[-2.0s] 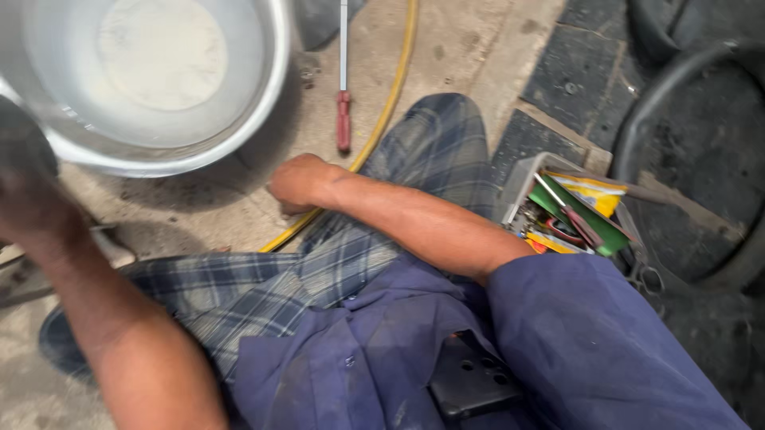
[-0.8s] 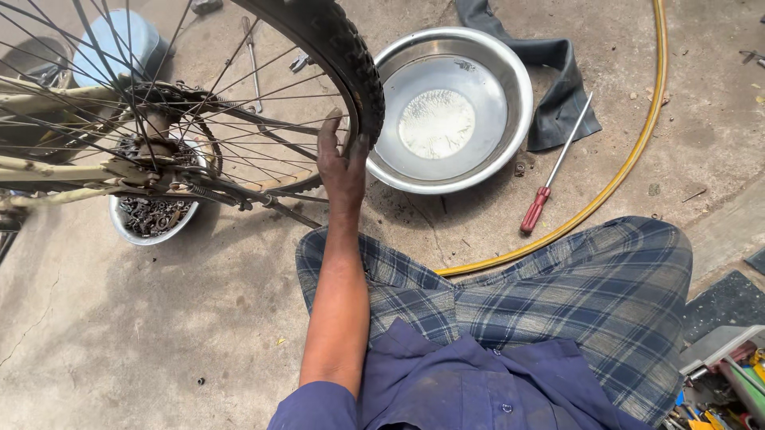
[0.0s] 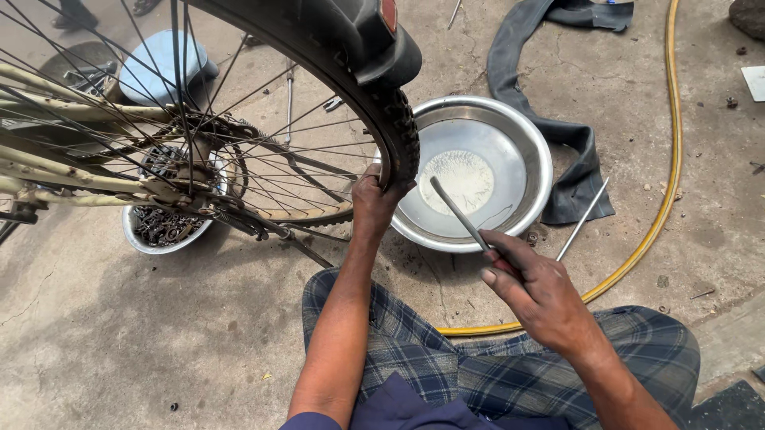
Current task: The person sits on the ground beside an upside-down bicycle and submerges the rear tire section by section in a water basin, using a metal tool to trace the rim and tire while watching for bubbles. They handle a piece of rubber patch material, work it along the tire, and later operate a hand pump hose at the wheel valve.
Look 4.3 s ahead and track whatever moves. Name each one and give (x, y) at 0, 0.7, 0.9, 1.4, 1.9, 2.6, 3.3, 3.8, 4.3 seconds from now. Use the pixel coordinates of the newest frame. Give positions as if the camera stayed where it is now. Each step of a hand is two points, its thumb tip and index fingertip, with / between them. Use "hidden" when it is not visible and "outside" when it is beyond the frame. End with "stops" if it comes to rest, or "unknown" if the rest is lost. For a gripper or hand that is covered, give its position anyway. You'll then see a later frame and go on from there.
bicycle rear wheel with black tire: (245, 119) (258, 127) (251, 119) (254, 117) (266, 131) (245, 139) (335, 190) (341, 181) (346, 173)
tire lever with dark red handle: (478, 239) (454, 172) (405, 216) (409, 227) (441, 193) (342, 210) (313, 199) stops
left hand: (409, 181)/(397, 170) (411, 181)/(397, 175) (405, 182)/(395, 172) (404, 192)/(394, 176) (413, 186)/(394, 178) (283, 223)/(310, 201) (278, 197)/(284, 172) unknown
right hand: (491, 276)/(490, 241) (455, 188)/(451, 170) (397, 227)/(406, 192) (401, 241)/(408, 212) (433, 207)/(431, 191) (316, 196)/(317, 200) (544, 257)/(564, 262) (649, 309)/(664, 311) outside

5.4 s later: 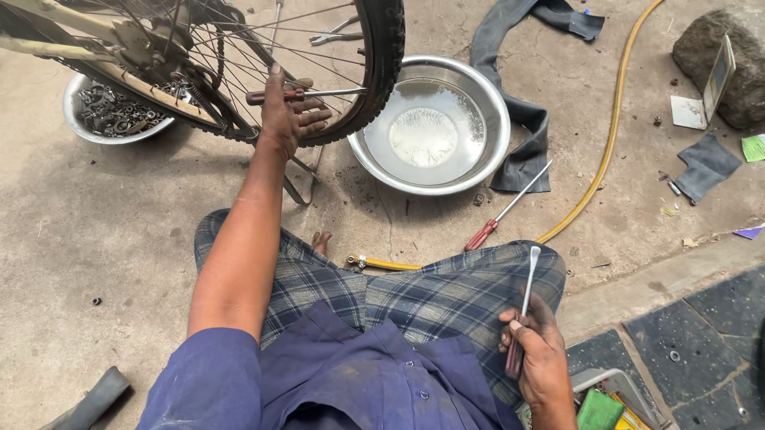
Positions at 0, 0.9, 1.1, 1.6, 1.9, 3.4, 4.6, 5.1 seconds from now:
bicycle rear wheel with black tire: (263, 60) (286, 64) (272, 46) (264, 50) (277, 60) (257, 54) (243, 33) (238, 42)
tire lever with dark red handle: (305, 94) (297, 129) (295, 128) (294, 145) (291, 148) (302, 152) (414, 129) (410, 162)
tire lever with dark red handle: (524, 313) (427, 178) (426, 151) (419, 145) (426, 129) (393, 213) (453, 143) (436, 155)
left hand: (270, 66)/(309, 82) (279, 105)/(296, 95) (275, 105)/(295, 95) (283, 127)/(291, 107) (281, 133)/(292, 116) (327, 126)/(301, 107) (367, 130)/(356, 106) (352, 150)/(330, 125)
right hand: (515, 322)/(519, 293) (431, 190)/(432, 176) (424, 162)/(427, 146) (418, 153)/(418, 140) (432, 140)/(428, 131) (378, 210)/(381, 224) (448, 125)/(431, 138) (444, 189)/(443, 181)

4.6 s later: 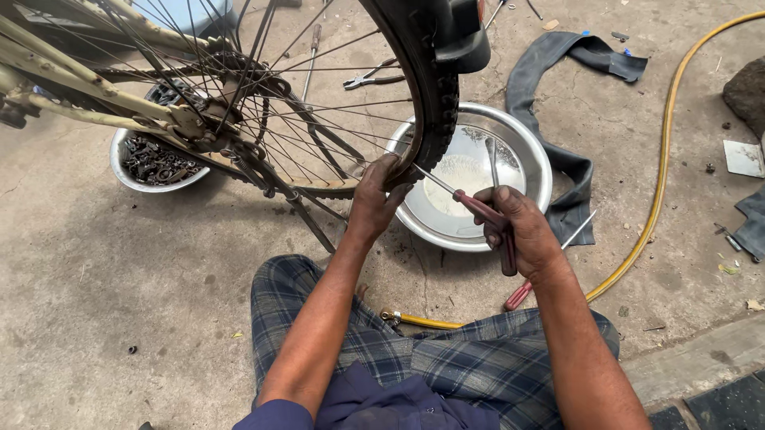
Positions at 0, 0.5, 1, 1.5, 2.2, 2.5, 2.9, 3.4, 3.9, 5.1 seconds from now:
tire lever with dark red handle: (460, 195) (445, 209) (453, 205) (483, 183) (483, 183) (483, 183) (483, 183) (483, 183) (452, 201) (475, 181)
tire lever with dark red handle: (501, 209) (481, 218) (464, 225) (450, 231) (447, 223) (457, 198) (396, 224) (370, 230) (482, 208) (491, 229)
left hand: (406, 186)/(395, 161) (387, 200)/(365, 174) (387, 197)/(370, 172) (414, 185)/(406, 156) (415, 187)/(406, 160) (420, 184)/(408, 161) (408, 176)/(407, 151) (373, 199)/(369, 180) (413, 189)/(396, 166) (402, 197)/(385, 169)
right hand: (496, 192)/(476, 202) (480, 237)/(478, 228) (490, 237)/(487, 232) (453, 235)/(443, 229) (448, 236)/(448, 215) (456, 210)/(450, 189) (386, 210)/(388, 191) (355, 226)/(353, 233) (454, 218)/(454, 203) (501, 231)/(500, 228)

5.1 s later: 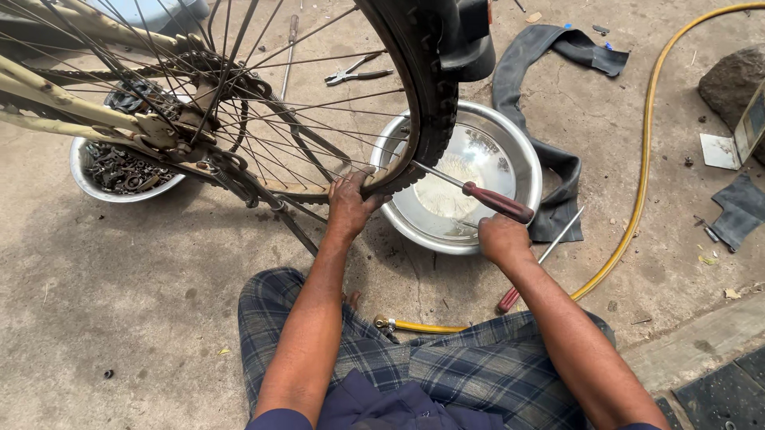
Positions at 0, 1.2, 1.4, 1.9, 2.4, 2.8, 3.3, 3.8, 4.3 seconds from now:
bicycle rear wheel with black tire: (269, 102) (271, 101) (268, 97) (271, 102) (268, 99) (263, 90) (267, 104) (259, 83) (262, 89)
tire lever with dark red handle: (469, 188) (469, 188) (469, 188) (469, 188) (469, 188) (469, 188) (433, 204) (345, 162) (332, 212)
tire lever with dark red handle: (480, 228) (327, 162) (352, 225) (436, 213) (336, 179) (336, 176) (324, 174) (328, 172) (333, 170)
left hand: (391, 199)/(373, 171) (381, 218)/(367, 193) (380, 213)/(367, 184) (394, 196)/(385, 169) (360, 193)/(356, 157) (305, 149)/(315, 159) (300, 137)/(299, 148) (280, 133)/(295, 131) (297, 148)/(333, 158)
right hand: (491, 230)/(489, 227) (325, 156)/(308, 156) (344, 210)/(330, 209) (433, 212)/(423, 203) (345, 166)/(329, 174) (362, 202)/(348, 206) (435, 208)/(422, 197) (346, 141)/(326, 142) (305, 219)/(288, 236)

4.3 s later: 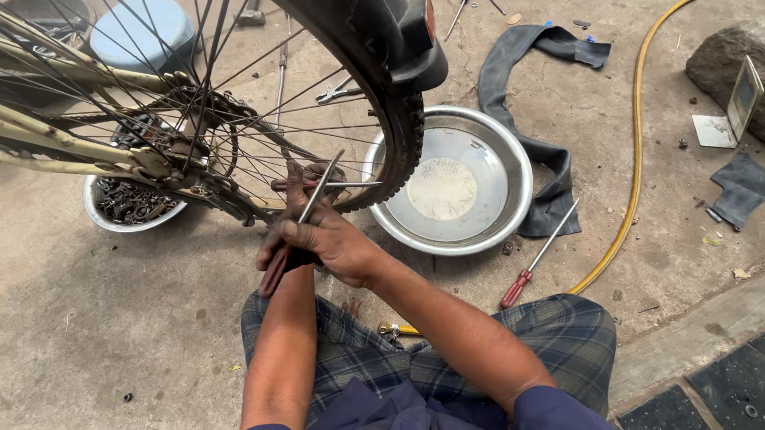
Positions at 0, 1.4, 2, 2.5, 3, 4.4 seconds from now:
tire lever with dark red handle: (301, 222) (455, 194) (370, 208) (426, 227) (445, 202) (407, 216)
tire lever with dark red handle: (325, 184) (324, 173) (326, 162) (324, 174) (324, 177) (360, 168)
left hand: (288, 166)/(325, 172) (280, 156)/(298, 148) (269, 165)/(303, 168) (301, 152)/(325, 157) (295, 154)/(320, 161) (390, 195)/(378, 175)
right hand: (294, 233)/(281, 250) (440, 209)/(427, 199) (338, 208)/(330, 199) (416, 229)/(405, 227) (431, 210)/(420, 207) (412, 212)/(415, 223)

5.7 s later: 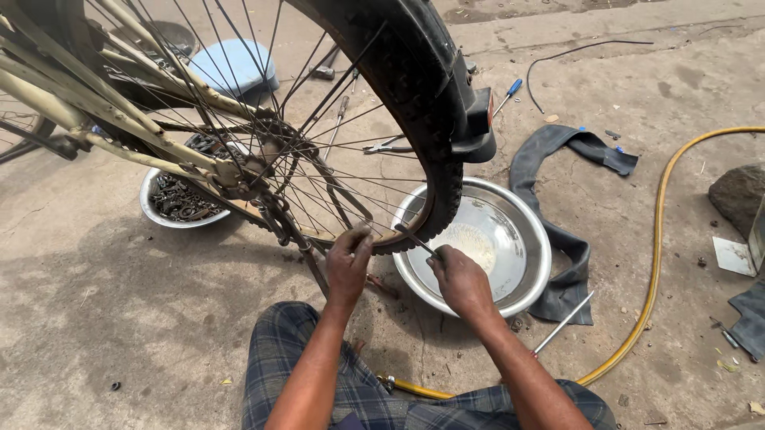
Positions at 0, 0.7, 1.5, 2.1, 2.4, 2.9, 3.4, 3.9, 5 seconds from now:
bicycle rear wheel with black tire: (299, 137) (310, 151) (302, 154) (311, 170) (315, 171) (317, 165) (311, 169) (304, 148) (288, 148)
tire lever with dark red handle: (433, 253) (455, 252) (480, 323) (474, 248) (461, 254) (363, 226) (413, 364) (401, 379) (398, 364)
left hand: (367, 240)/(364, 231) (416, 249)/(409, 234) (393, 252)/(380, 242) (396, 252)/(380, 237) (425, 250)/(405, 230) (382, 237)/(393, 222) (393, 247)/(395, 240) (401, 184)/(427, 185) (380, 140)/(427, 142)
right hand: (428, 259)/(439, 259) (452, 253)/(448, 265) (468, 332)/(469, 334) (471, 254)/(469, 262) (457, 255)/(463, 260) (382, 217)/(366, 223) (405, 370)/(408, 362) (398, 381)/(406, 372) (395, 367)/(402, 355)

